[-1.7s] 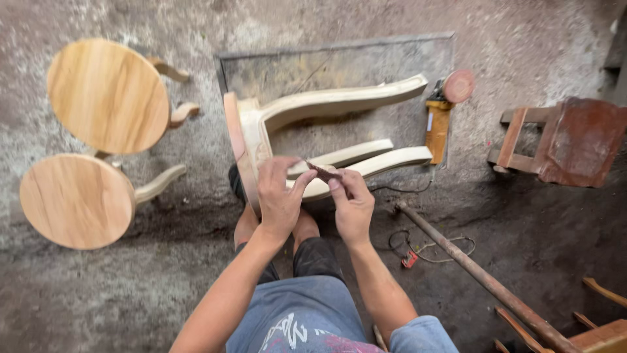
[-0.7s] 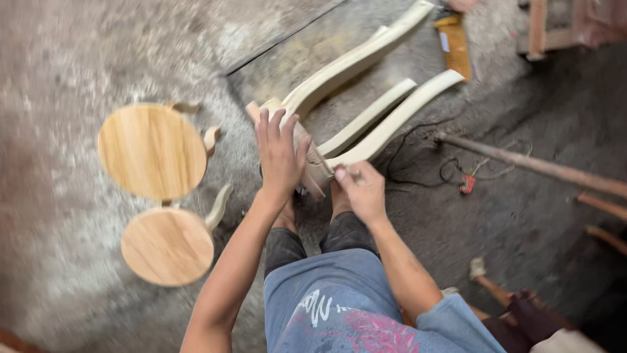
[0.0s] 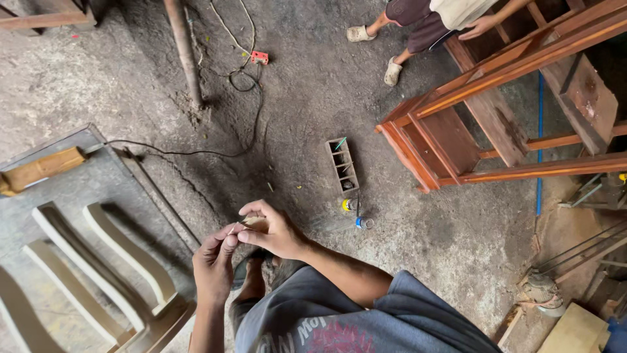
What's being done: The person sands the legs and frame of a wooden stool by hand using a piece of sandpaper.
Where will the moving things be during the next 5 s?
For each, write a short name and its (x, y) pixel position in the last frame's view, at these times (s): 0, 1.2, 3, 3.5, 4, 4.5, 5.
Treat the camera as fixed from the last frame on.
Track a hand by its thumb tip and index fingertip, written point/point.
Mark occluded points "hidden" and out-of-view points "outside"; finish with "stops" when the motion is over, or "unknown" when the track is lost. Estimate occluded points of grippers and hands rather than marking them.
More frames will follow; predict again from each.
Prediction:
folded piece of reddish sandpaper: (252, 225) (217, 184) (105, 206) (101, 217) (99, 219) (86, 216) (65, 201)
pale wooden stool with carved frame and curved legs: (83, 294) (83, 294) outside (2, 238) (6, 241) outside outside
left hand: (231, 238)/(235, 228) (202, 186)/(213, 186) (72, 210)/(88, 213) unknown
right hand: (242, 238)/(242, 215) (205, 185)/(214, 184) (110, 207)/(95, 207) (105, 215)/(90, 219) (105, 218)/(89, 222) (80, 218)/(83, 215) (69, 209)/(75, 202)

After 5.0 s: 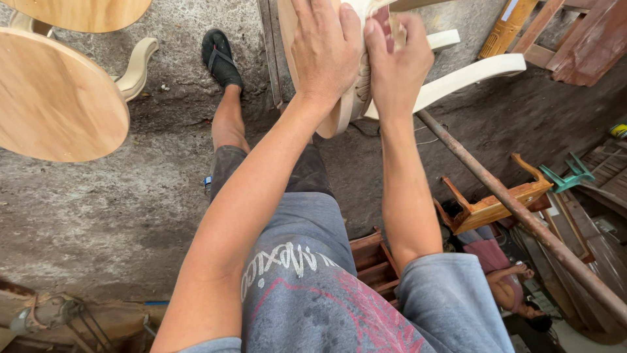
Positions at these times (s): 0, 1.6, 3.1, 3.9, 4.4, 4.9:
folded piece of reddish sandpaper: (388, 27) hidden (389, 99) (424, 73) (448, 54) outside
pale wooden stool with carved frame and curved legs: (392, 44) (405, 62) hidden (398, 49) (389, 47) (372, 31)
left hand: (345, 10)/outside (346, 6)/(338, 25) unknown
right hand: (374, 34)/(382, 41) (379, 23)/(381, 44) (376, 82)/(382, 99) (367, 10)/(374, 14) (426, 56)/(426, 55) outside

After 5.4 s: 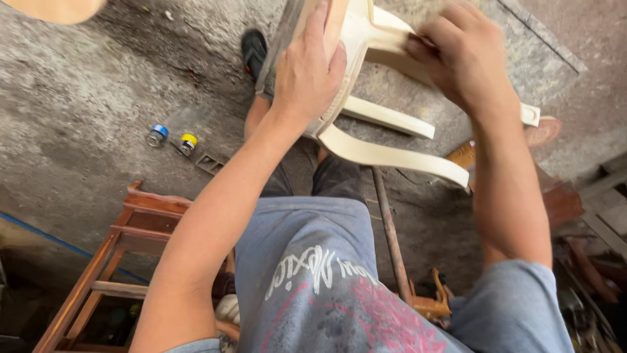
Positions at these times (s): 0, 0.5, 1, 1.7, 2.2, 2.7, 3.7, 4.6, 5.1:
folded piece of reddish sandpaper: (419, 43) (441, 119) (368, 104) (349, 139) (369, 96) (357, 114) (361, 104) (378, 50) (363, 80)
pale wooden stool with carved frame and curved legs: (387, 88) (418, 88) (425, 102) (410, 116) (402, 119) (406, 119) (416, 116) (418, 110) (426, 91)
left hand: (340, 43)/outside (357, 24)/(353, 3) (369, 25)/(368, 9) (369, 30)/(354, 45) (356, 43)/(347, 53) (376, 56)/(353, 62) (354, 28)/(359, 10) (352, 12)/outside (352, 2)/outside
right hand: (413, 44)/(428, 45) (438, 110)/(436, 114) (362, 98)/(365, 107) (345, 123)/(344, 136) (360, 80)/(364, 101) (353, 96)/(355, 113) (352, 86)/(356, 107) (365, 37)/(372, 68) (357, 56)/(357, 80)

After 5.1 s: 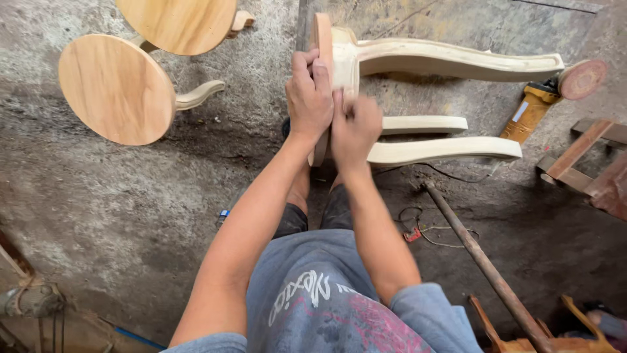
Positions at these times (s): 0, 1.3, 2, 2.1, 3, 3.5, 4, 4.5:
folded piece of reddish sandpaper: (348, 108) hidden (374, 71) (382, 64) (358, 47) (357, 63) (356, 79) (355, 95)
pale wooden stool with carved frame and curved legs: (402, 98) (406, 102) (415, 87) (418, 80) (413, 70) (407, 64) (405, 68) (414, 90)
left hand: (320, 61)/(319, 56) (325, 59)/(325, 55) (330, 48)/(330, 40) (337, 47)/(329, 35) (331, 47)/(327, 37) (329, 48)/(327, 33) (326, 45)/(324, 32) (329, 51)/(330, 40)
right hand: (336, 93)/(344, 110) (350, 42)/(356, 53) (366, 62)/(371, 62) (372, 60)/(376, 64) (352, 39)/(354, 38) (345, 22)/(347, 32) (343, 25)/(349, 35) (348, 90)/(351, 83)

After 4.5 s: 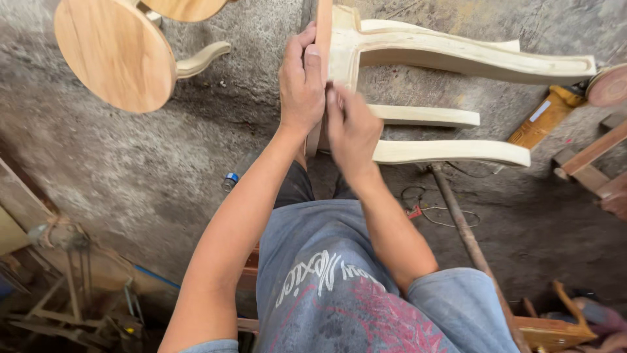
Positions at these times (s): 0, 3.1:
folded piece of reddish sandpaper: (338, 98) (335, 159)
pale wooden stool with carved frame and curved legs: (407, 93) (402, 112)
left hand: (313, 45)/(316, 29) (347, 48)/(340, 51)
right hand: (331, 93)/(334, 84) (330, 143)/(335, 146)

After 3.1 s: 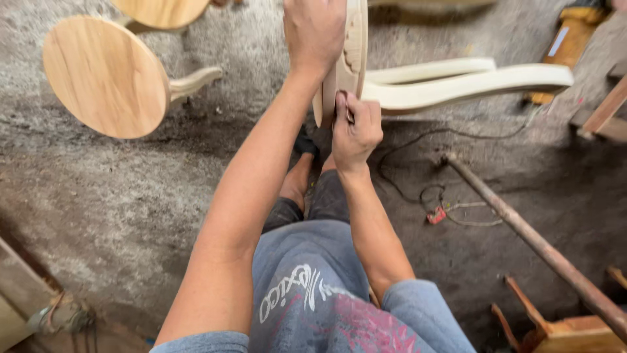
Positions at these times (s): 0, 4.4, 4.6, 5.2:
folded piece of reddish sandpaper: (349, 108) (348, 82) (336, 70) outside
pale wooden stool with carved frame and curved legs: (411, 49) hidden (407, 43) outside
right hand: (339, 90)/(346, 91) (340, 70)/(345, 60) (333, 59)/(338, 45) outside

